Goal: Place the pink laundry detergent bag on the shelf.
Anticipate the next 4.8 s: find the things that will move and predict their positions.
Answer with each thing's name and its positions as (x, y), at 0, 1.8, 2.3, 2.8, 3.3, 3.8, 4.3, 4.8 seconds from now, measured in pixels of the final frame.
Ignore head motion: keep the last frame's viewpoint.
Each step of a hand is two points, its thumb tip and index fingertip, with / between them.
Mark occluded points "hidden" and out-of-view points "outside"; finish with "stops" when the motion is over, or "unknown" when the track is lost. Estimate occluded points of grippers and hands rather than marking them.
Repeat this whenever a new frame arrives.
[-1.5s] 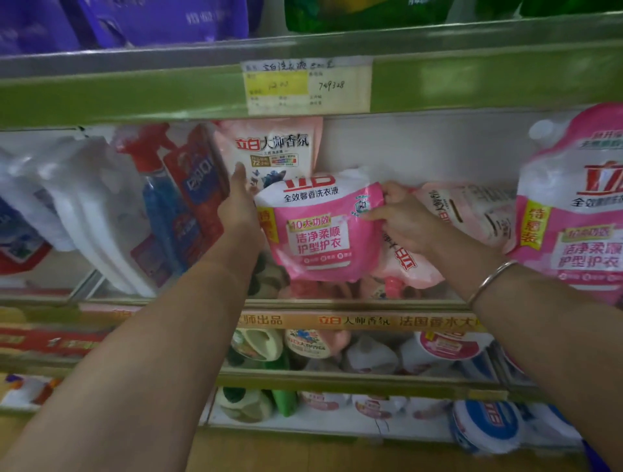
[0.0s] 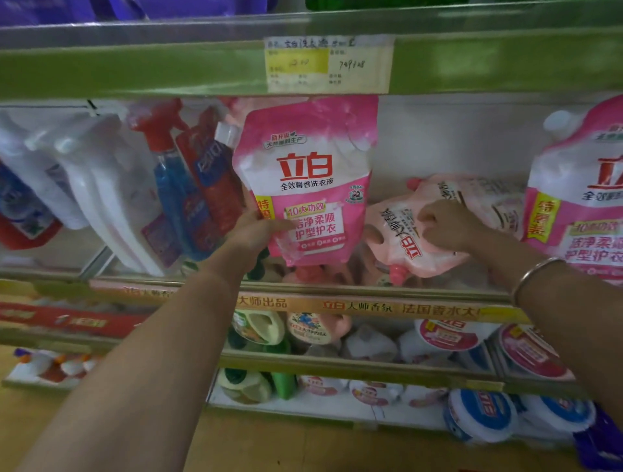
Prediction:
peach floral detergent pouch: (433, 229) (479, 146) (500, 135) (497, 171) (474, 192) (429, 194) (212, 201) (200, 196)
right hand: (425, 231)/(419, 231) (467, 132)/(457, 140) (456, 147)/(478, 115) (498, 126)/(486, 128) (476, 177)/(486, 158) (434, 168)/(423, 174) (231, 166)/(254, 174) (302, 162)/(316, 151)

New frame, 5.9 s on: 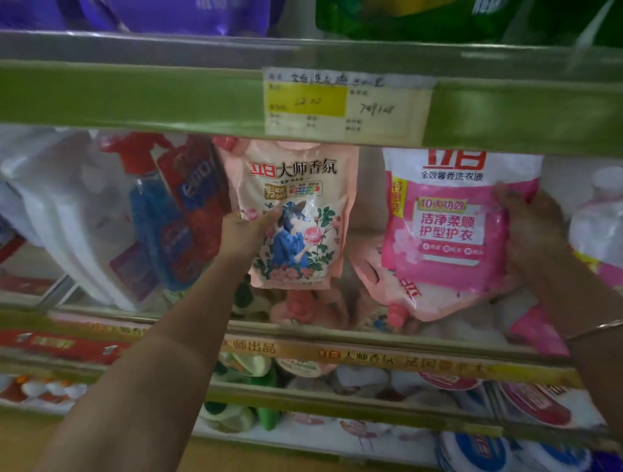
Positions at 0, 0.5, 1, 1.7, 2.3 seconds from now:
pink and white detergent pouch: (456, 204) (394, 191) (383, 188) stops
peach floral detergent pouch: (292, 209) (283, 212) (274, 218) (270, 202) (269, 209)
left hand: (282, 209)/(276, 219) (273, 214)/(265, 211) (242, 207)/(247, 210) (228, 199)/(242, 199) (248, 244)/(221, 239)
right hand: (491, 184)/(485, 184) (415, 173)/(423, 175) (374, 213)/(395, 197) (339, 191)/(320, 202) (326, 223)/(321, 226)

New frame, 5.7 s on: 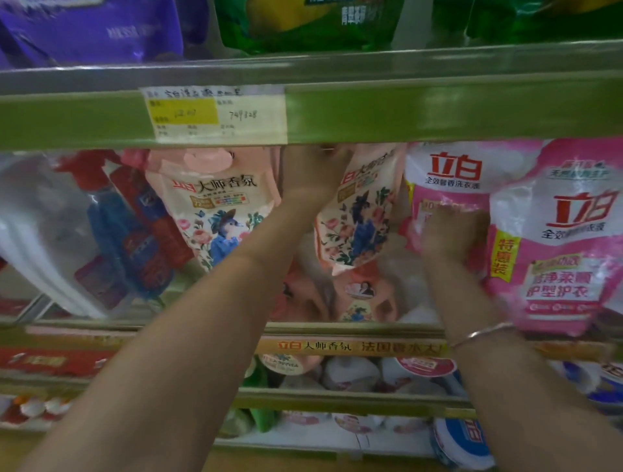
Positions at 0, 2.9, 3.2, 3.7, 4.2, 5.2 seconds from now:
pink and white detergent pouch: (455, 195) (449, 193) (449, 193) (449, 193) (471, 190) (519, 183)
pink and white detergent pouch: (565, 238) (565, 238) (565, 238) (563, 237) (513, 235) (431, 232)
peach floral detergent pouch: (360, 204) (335, 191) stops
left hand: (346, 142)/(344, 150) (207, 149)/(172, 127) (400, 251)/(374, 211) (566, 266)/(537, 252) (500, 262)/(480, 247) (414, 269)/(394, 245)
right hand: (444, 211)/(459, 210) (290, 159)/(285, 169) (414, 215)/(398, 228) (622, 266)/outside (516, 283)/(523, 253) (467, 220)/(496, 210)

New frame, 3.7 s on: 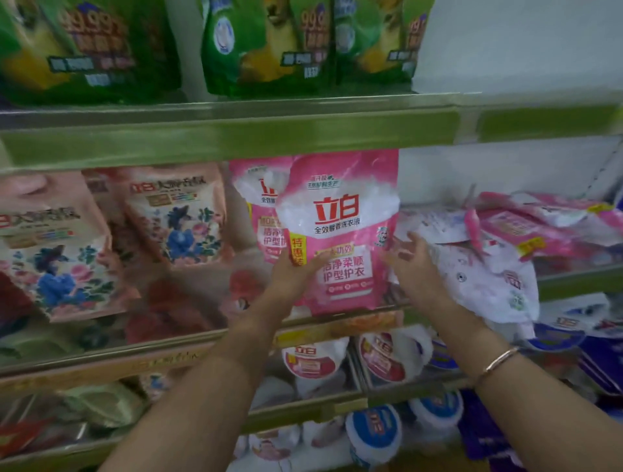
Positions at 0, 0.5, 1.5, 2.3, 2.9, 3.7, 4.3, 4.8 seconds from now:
pink and white detergent pouch: (261, 204) (276, 201) (308, 195) (279, 202) (279, 202) (289, 198) (288, 203) (287, 208)
pink and white detergent pouch: (339, 232) (305, 235) (244, 239) (201, 243) (175, 238) stops
left hand: (333, 253)/(325, 246) (293, 256)/(286, 248) (240, 273)/(226, 255) (197, 278)/(192, 274) (283, 241)/(260, 232) (243, 187)/(246, 173) (297, 241)/(255, 214) (277, 262)/(256, 224)
right hand: (375, 248)/(399, 231) (309, 271)/(323, 248) (294, 229)/(303, 218) (216, 286)/(226, 269) (310, 164)/(318, 160) (320, 164)/(321, 175) (295, 250)/(333, 210) (289, 245)/(320, 201)

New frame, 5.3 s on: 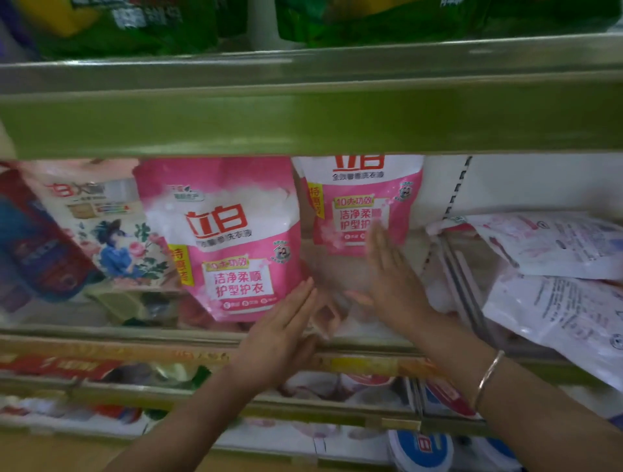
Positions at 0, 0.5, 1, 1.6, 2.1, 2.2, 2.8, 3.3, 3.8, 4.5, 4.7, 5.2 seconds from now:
pink and white detergent pouch: (224, 238) (219, 241) (321, 233) (360, 218) stops
pink and white detergent pouch: (545, 243) (545, 243) (545, 243) (545, 243) (545, 243) (545, 243) (582, 237) (600, 205) (580, 210) (509, 200) (527, 197) (536, 194)
pink and white detergent pouch: (560, 316) (560, 316) (560, 316) (560, 316) (560, 316) (560, 316) (560, 316) (560, 316) (560, 316) (560, 316) (560, 316) outside
left hand: (320, 329)/(317, 289) (239, 311)/(166, 238) (331, 304)/(268, 229) (364, 265)/(308, 200) (412, 319)/(415, 245) (448, 328)/(465, 263) (490, 243)/(494, 242) (602, 150)/(567, 163) (522, 229)/(457, 203) (486, 221)/(430, 189) (485, 226)/(439, 190) outside
right hand: (340, 295)/(369, 219) (261, 328)/(273, 259) (334, 307)/(365, 246) (367, 271)/(403, 222) (432, 292)/(439, 250) (470, 305)/(471, 279) (588, 273)/(575, 230) (595, 211)/(595, 229) (591, 198)/(572, 207) (519, 189)/(501, 191) (532, 193)/(519, 210) (580, 257)/(552, 258)

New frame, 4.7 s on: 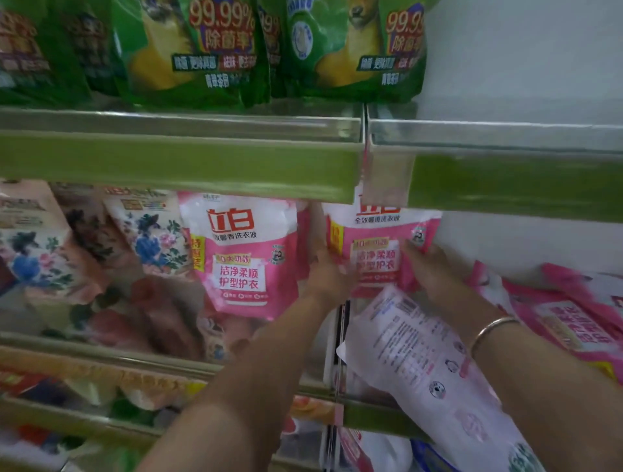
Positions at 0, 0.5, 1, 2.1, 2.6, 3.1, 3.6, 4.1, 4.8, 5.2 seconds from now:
pink and white detergent pouch: (378, 243) (380, 240) (380, 240) (380, 240) (380, 240) (380, 240) (380, 240) (381, 244) (372, 249) (364, 249)
pink and white detergent pouch: (433, 380) (460, 401) (456, 380) (377, 285) (374, 280) (247, 278) (221, 279) stops
left hand: (360, 268)/(328, 232) (454, 458)/(470, 357) (447, 395)/(448, 382) (325, 224)/(338, 259) (302, 256)/(328, 284) (181, 251)/(205, 278) (351, 335)/(360, 340) (327, 239)/(335, 240) (337, 251)/(318, 254) (386, 273)/(314, 249)
right hand: (401, 241)/(394, 257) (432, 304)/(420, 305) (460, 300)/(448, 313) (428, 257)/(439, 251) (385, 318)/(387, 300) (266, 326)/(277, 303) (400, 268)/(401, 263) (423, 244)/(413, 248) (407, 273)/(402, 272) (410, 253)/(372, 263)

